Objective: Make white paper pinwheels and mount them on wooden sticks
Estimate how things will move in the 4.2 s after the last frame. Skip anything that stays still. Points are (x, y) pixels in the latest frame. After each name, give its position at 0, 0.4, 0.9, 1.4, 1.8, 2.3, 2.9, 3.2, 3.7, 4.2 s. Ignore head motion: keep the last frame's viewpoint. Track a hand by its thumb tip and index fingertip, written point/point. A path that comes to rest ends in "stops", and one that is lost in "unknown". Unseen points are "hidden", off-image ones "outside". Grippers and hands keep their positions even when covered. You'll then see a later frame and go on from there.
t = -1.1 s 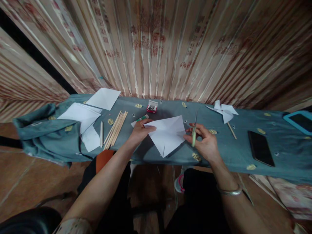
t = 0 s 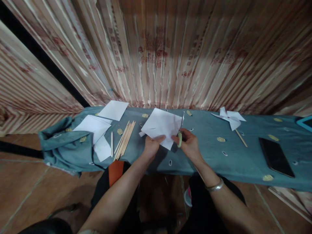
white paper square with diagonal slits: (163, 126) (148, 117) (152, 117) (153, 118) (154, 118) (153, 118) (154, 119) (157, 121) (158, 121) (159, 122)
green-handled scissors: (180, 133) (169, 150) (166, 153) (166, 151) (165, 151) (165, 150) (166, 151) (167, 149) stops
left hand: (167, 136)/(163, 131) (154, 126)/(148, 121) (156, 127)/(151, 123) (157, 128)/(153, 126) (157, 128)/(153, 125) (156, 127)/(153, 125) (155, 128)/(153, 125) (158, 130)/(156, 128) (159, 131)/(156, 129) (160, 132)/(157, 129)
right hand: (171, 137)/(174, 132) (163, 153)/(162, 147) (161, 159)/(159, 156) (160, 157)/(159, 155) (160, 157)/(160, 155) (159, 158)/(159, 154) (160, 159)/(160, 154) (160, 156)/(161, 153) stops

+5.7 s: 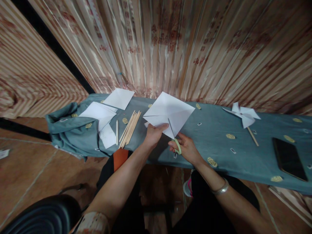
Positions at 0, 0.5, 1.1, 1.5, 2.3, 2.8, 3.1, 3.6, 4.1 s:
white paper square with diagonal slits: (169, 114) (168, 114) (162, 109) (178, 124) (179, 117) (161, 111) (161, 110) (163, 111) (163, 111)
green-handled scissors: (175, 138) (175, 138) (177, 145) (211, 127) (201, 127) (185, 137) (181, 145) stops
left hand: (170, 125)/(166, 122) (169, 125)/(166, 121) (164, 120)/(160, 116) (171, 132)/(171, 128) (175, 125)/(175, 123) (152, 113)/(155, 109) (152, 112)/(155, 108) (154, 114)/(158, 110) (155, 113)/(158, 110)
right hand: (167, 143)/(167, 137) (167, 143)/(166, 136) (173, 149)/(172, 146) (209, 124)/(199, 126) (189, 127)/(191, 126) (181, 137)/(176, 137) (178, 151)/(172, 149) stops

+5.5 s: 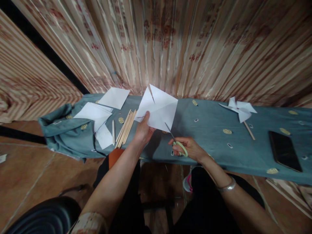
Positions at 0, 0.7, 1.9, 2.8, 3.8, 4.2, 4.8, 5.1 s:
white paper square with diagonal slits: (157, 109) (160, 110) (164, 113) stops
left hand: (148, 112)/(152, 108) (151, 114)/(156, 110) (155, 116)/(158, 114) stops

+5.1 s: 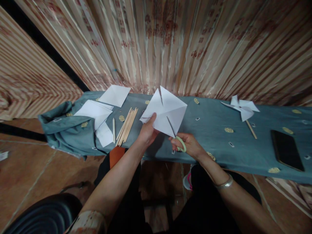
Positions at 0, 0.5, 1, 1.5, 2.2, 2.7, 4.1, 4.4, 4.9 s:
white paper square with diagonal slits: (165, 112) (162, 111) (161, 109) (177, 125) (177, 133) (173, 118) (156, 109) stops
green-handled scissors: (176, 137) (176, 141) (194, 136) (207, 121) (203, 128) (194, 122) (171, 141) stops
left hand: (157, 114)/(159, 113) (155, 112)/(157, 109) (152, 111)/(154, 107) (169, 122)/(169, 121) (171, 126)/(170, 124) (164, 116)/(170, 116) (161, 116)/(155, 112) stops
right hand: (169, 143)/(171, 143) (169, 145)/(170, 145) (190, 138)/(188, 140) (198, 124)/(197, 122) (194, 135)/(193, 129) (183, 124)/(187, 121) (167, 144)/(164, 148) (166, 145)/(165, 148) (165, 146)/(165, 147)

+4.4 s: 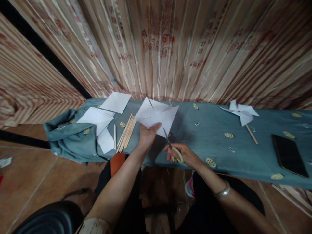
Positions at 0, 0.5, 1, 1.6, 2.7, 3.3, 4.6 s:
white paper square with diagonal slits: (156, 116) (157, 116) (156, 116) (159, 117) (160, 118) (162, 119) (163, 120)
left hand: (162, 123)/(156, 119) (161, 123)/(155, 118) (160, 123)/(154, 117) (162, 125)/(157, 119) (163, 126)/(160, 124) (165, 127)/(161, 125) (166, 128)/(162, 125)
right hand: (165, 152)/(165, 154) (164, 153)/(165, 154) (164, 153)/(166, 153) (165, 152)/(166, 152) (165, 152)/(167, 150) (165, 151)/(166, 147) (165, 149)/(167, 150)

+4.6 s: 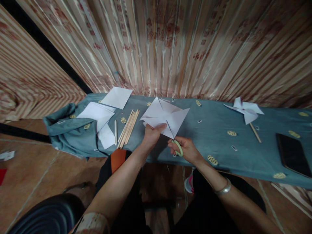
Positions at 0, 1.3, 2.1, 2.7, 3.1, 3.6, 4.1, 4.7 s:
white paper square with diagonal slits: (164, 116) (176, 137) (175, 140) stops
green-handled scissors: (175, 140) (206, 133) stops
green and white glue stick: hidden (154, 121) (168, 125) (180, 128) (189, 126) (194, 126) (187, 127) (183, 130)
white glue stick cap: hidden (148, 125) (160, 128) (171, 131) (157, 126) (154, 124) stops
left hand: (167, 125)/(164, 122) (181, 147)/(176, 139) unknown
right hand: (167, 145)/(168, 146) (207, 137)/(210, 134) (198, 132)/(198, 130) (183, 129)/(180, 130) (191, 124)/(188, 128) (194, 125)/(192, 128) (183, 131)/(187, 132) (179, 134)/(183, 134)

